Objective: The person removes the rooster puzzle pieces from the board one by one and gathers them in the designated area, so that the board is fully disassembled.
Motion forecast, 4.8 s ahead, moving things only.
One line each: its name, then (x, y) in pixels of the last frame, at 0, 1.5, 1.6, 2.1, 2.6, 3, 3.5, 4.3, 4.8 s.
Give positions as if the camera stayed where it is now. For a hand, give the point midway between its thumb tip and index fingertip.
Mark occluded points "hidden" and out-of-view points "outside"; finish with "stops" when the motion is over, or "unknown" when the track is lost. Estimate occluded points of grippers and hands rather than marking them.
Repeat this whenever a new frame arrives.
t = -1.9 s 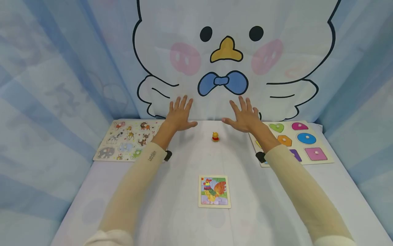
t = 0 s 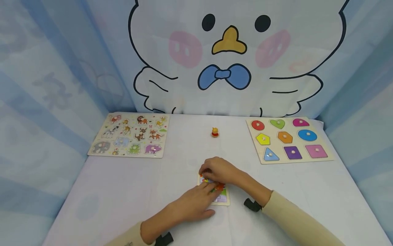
rooster head corner puzzle piece: (204, 180) (205, 178) (205, 178) (205, 178) (212, 174) (240, 175) stops
right hand: (203, 174) (207, 173) (207, 173) (209, 175) (217, 169) (242, 169) (243, 172) stops

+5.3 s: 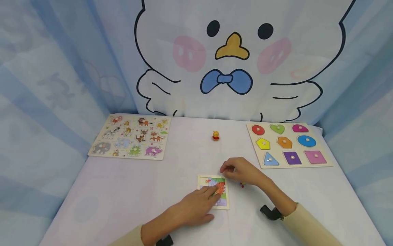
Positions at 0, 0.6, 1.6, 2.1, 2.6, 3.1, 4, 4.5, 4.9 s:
blue sky edge puzzle piece: (212, 181) (212, 181) (211, 182) (212, 181) (213, 180) (214, 181) (253, 181) stops
right hand: (224, 173) (210, 178) (210, 179) (212, 177) (214, 177) (219, 177) (257, 176) stops

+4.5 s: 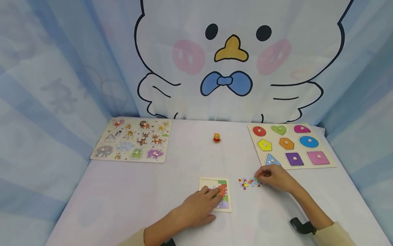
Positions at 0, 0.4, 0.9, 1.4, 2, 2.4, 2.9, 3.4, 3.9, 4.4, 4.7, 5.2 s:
right hand: (257, 177) (256, 177) (256, 178) (256, 178) (256, 178) (256, 178) (234, 175) (220, 180) stops

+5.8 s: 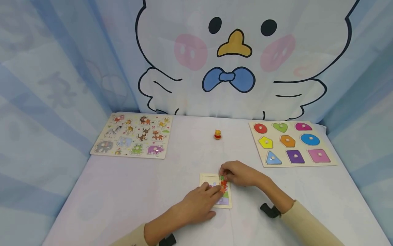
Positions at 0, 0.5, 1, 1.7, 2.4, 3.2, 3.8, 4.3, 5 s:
green and orange tail corner puzzle piece: (223, 181) (227, 180) (259, 175) (267, 179) stops
right hand: (224, 176) (229, 177) (259, 170) (269, 174) (267, 175) (267, 175) (267, 174) (245, 171) (211, 183)

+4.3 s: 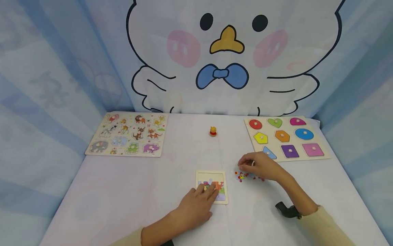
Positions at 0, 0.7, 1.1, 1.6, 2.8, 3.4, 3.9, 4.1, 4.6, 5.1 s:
purple and yellow rooster chest puzzle piece: (204, 185) (203, 185) (203, 185) (204, 185) (204, 186) (218, 182) (243, 188) stops
right hand: (240, 167) (207, 180) (206, 183) (207, 183) (207, 183) (222, 175) (246, 183) stops

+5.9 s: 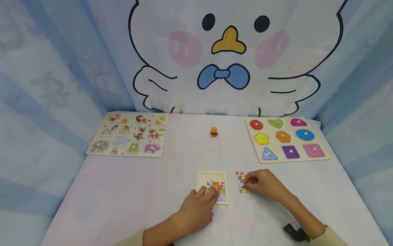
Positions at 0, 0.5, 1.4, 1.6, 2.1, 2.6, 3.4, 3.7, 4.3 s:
green and orange rooster body puzzle piece: (212, 185) (212, 185) (212, 185) (212, 185) (212, 185) (212, 185) (213, 183) (229, 176) (257, 189)
right hand: (246, 184) (233, 179) (216, 183) (216, 183) (216, 182) (217, 182) (218, 179) (232, 172) (259, 182)

